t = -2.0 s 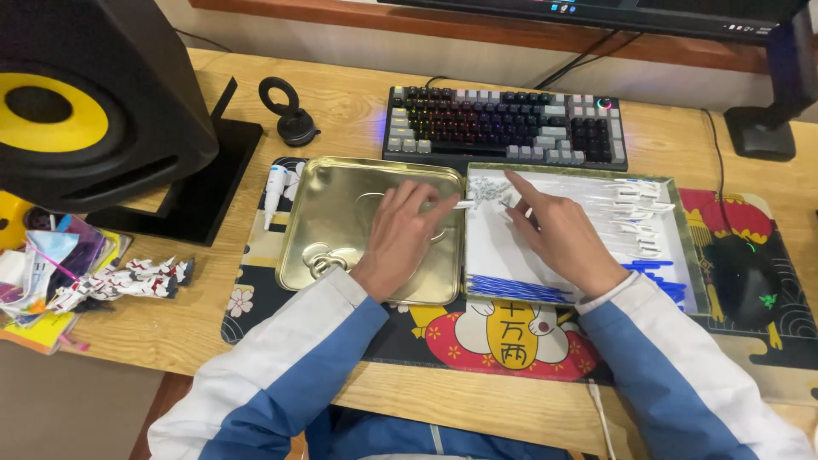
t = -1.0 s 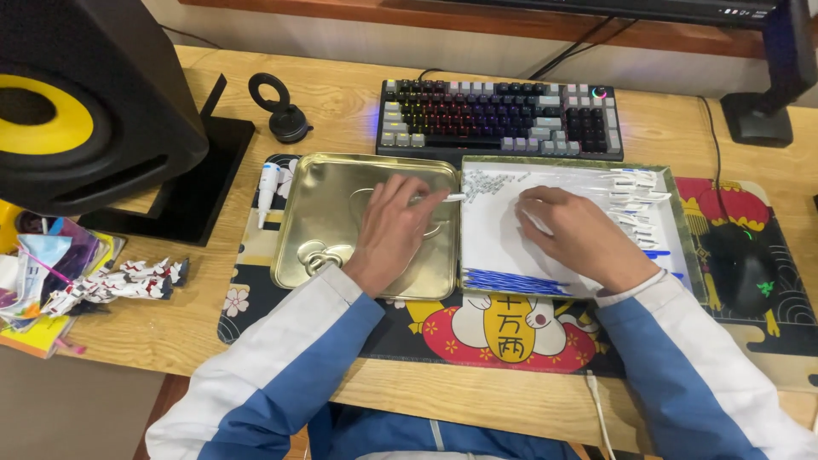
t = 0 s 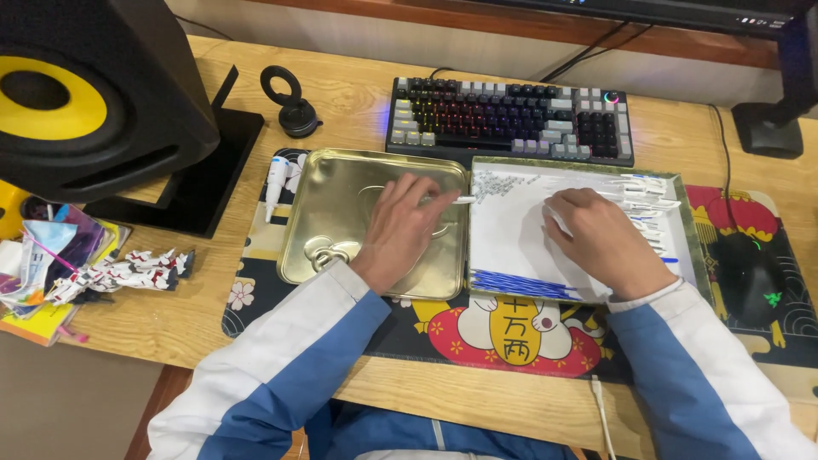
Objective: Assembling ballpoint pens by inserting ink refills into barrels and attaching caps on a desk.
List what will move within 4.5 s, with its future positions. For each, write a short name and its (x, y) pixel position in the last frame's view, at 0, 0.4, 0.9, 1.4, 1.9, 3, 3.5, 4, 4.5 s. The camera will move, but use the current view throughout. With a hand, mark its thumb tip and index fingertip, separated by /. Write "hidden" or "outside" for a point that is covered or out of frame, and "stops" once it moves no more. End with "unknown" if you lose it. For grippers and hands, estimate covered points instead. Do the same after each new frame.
clear pen barrel with white clip: (450, 201) (451, 199) (450, 198) (554, 183) (646, 170) hidden hidden hidden hidden
pile of blue pen plungers: (661, 280) (661, 280) (661, 280) (661, 280) (661, 280) (661, 280) (645, 280) stops
left hand: (435, 213)/(455, 202) (433, 212)/(455, 200) (433, 211)/(455, 196) (470, 229)/(488, 217) (457, 230)/(474, 214) (471, 251)/(493, 227) (518, 313)/(520, 273) (506, 298)/(509, 289) (503, 297)/(510, 287)
right hand: (548, 223)/(549, 206) (513, 216)/(519, 187) (505, 227)/(504, 204) (495, 223)/(491, 214) (685, 188)/(693, 188) (630, 238)/(621, 224) (661, 279)/(649, 267) (650, 278)/(642, 264) (630, 284)/(628, 270)

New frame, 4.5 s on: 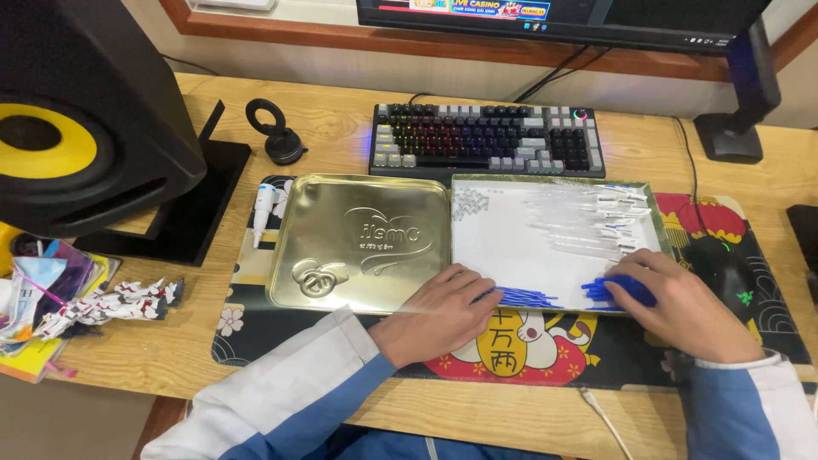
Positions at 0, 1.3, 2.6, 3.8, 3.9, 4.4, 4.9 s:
clear pen barrel with white clip: hidden hidden (595, 239) (472, 245) (470, 243) stops
left hand: (488, 309)/(493, 300) (468, 270)/(477, 253) (411, 251)/(398, 275) (448, 257)/(464, 242) (449, 252)/(461, 240) stops
right hand: (609, 290)/(607, 277) (612, 288)/(626, 282) (599, 241)/(600, 228) (492, 248)/(484, 243) (486, 245)/(479, 238) (488, 250)/(470, 224) (484, 254)/(474, 224)

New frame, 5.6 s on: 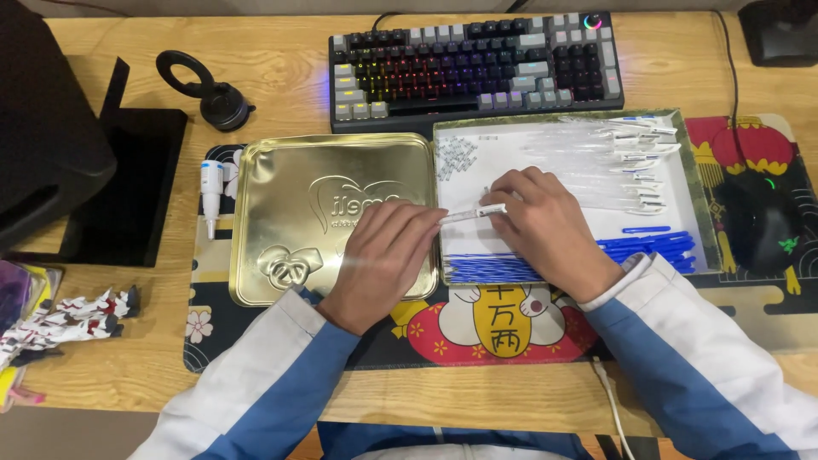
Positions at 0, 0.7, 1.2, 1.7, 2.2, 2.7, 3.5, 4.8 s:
clear pen barrel with white clip: (458, 217) (456, 217) (453, 209) (452, 209) (453, 214) (446, 215) stops
thin blue ink refill: hidden hidden hidden hidden hidden hidden (494, 251) (558, 181)
right hand: (495, 214)/(491, 202) (506, 212)/(494, 195) (517, 194)/(502, 188) (515, 195)/(498, 189) (501, 208)/(484, 194) (487, 262)/(479, 246) (506, 266)/(492, 258) (540, 191)/(530, 191)

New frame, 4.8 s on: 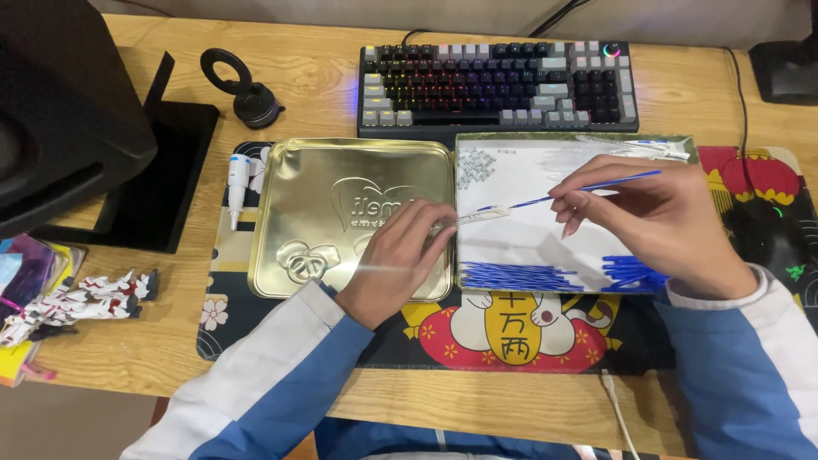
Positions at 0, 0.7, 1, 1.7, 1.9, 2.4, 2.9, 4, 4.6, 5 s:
thin blue ink refill: (582, 190) (575, 195) (573, 198) (582, 193) (581, 191) (514, 213) (463, 225) (457, 228) (467, 228) (468, 230)
blue plastic pen plunger: hidden hidden hidden hidden hidden hidden (629, 258) (554, 216) (548, 226) (542, 232)
right hand: (564, 198)/(553, 199) (563, 203)/(550, 206) (556, 209)/(545, 210) (562, 206)/(552, 203) (563, 204)/(552, 201) (537, 254)/(514, 180) (626, 272)/(620, 258) (553, 225)/(533, 210) (540, 231)/(527, 219) (529, 238)/(515, 228)

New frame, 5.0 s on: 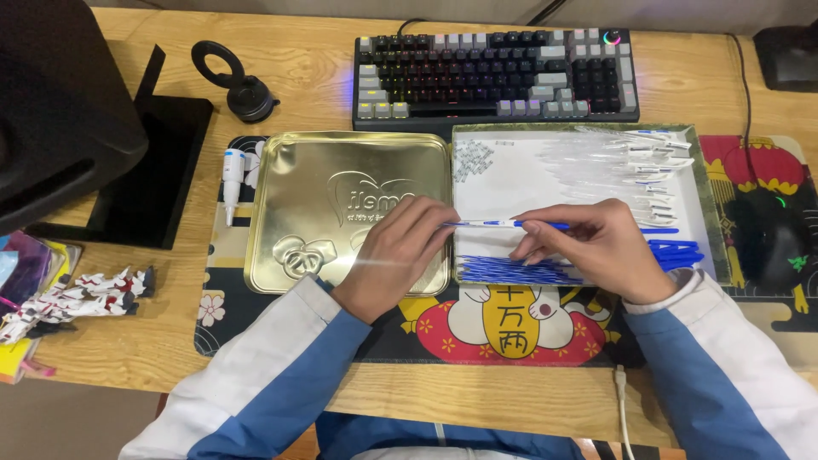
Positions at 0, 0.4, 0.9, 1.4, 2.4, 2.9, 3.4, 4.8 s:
clear pen barrel with white clip: (469, 224) (475, 233) (478, 242) (474, 233) (477, 251) (482, 256) (469, 225) (431, 166)
blue plastic pen plunger: (539, 225) (526, 232) (536, 246) (526, 233) (522, 260) (526, 267) (506, 213) (443, 145)
left hand: (449, 232)/(459, 218) (457, 240)/(462, 233) (463, 247)/(466, 245) (457, 239)/(462, 233) (466, 253)/(473, 249) (469, 257)/(476, 254) (445, 241)/(480, 214) (431, 189)/(439, 168)
right hand: (526, 231)/(511, 221) (529, 238)/(505, 230) (563, 240)/(489, 233) (553, 234)/(516, 229) (535, 263)/(482, 240) (538, 266)/(484, 250) (572, 210)/(515, 206) (611, 182)/(610, 176)

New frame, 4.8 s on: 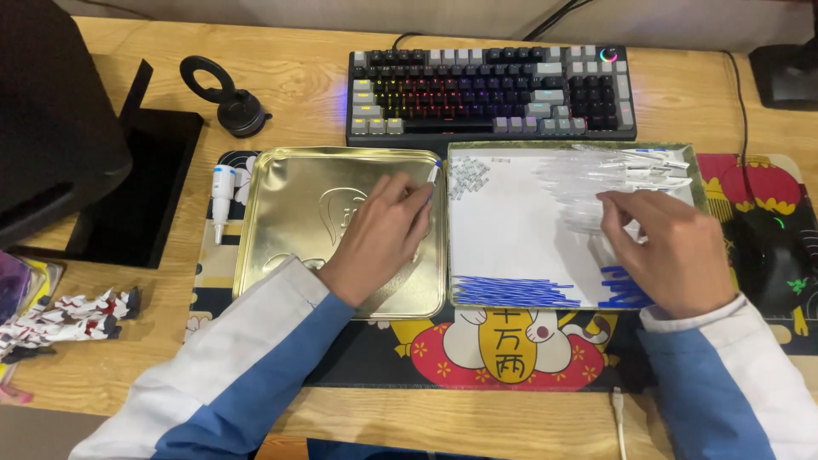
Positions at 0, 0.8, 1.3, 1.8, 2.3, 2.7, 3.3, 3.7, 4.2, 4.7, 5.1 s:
clear pen barrel with white clip: hidden hidden hidden hidden (614, 216) (594, 216) (489, 250) (471, 226) stops
left hand: (425, 210)/(432, 188) (437, 231)/(440, 203) (436, 227)/(443, 200) (436, 229)/(442, 197) (436, 229)/(441, 198) (437, 229)/(440, 191) (444, 233)/(460, 202) (438, 241)/(456, 225) (437, 243)/(455, 224) (442, 245)/(459, 229) (441, 247)/(458, 230)
right hand: (608, 205)/(607, 198) (614, 231)/(620, 212) (610, 232)/(614, 210) (612, 232)/(617, 215) (615, 227)/(617, 210) (598, 231)/(598, 215) (488, 260)/(479, 246) (521, 191)/(494, 195) (479, 235)/(484, 232) (480, 234)/(471, 211) (484, 234)/(495, 235)

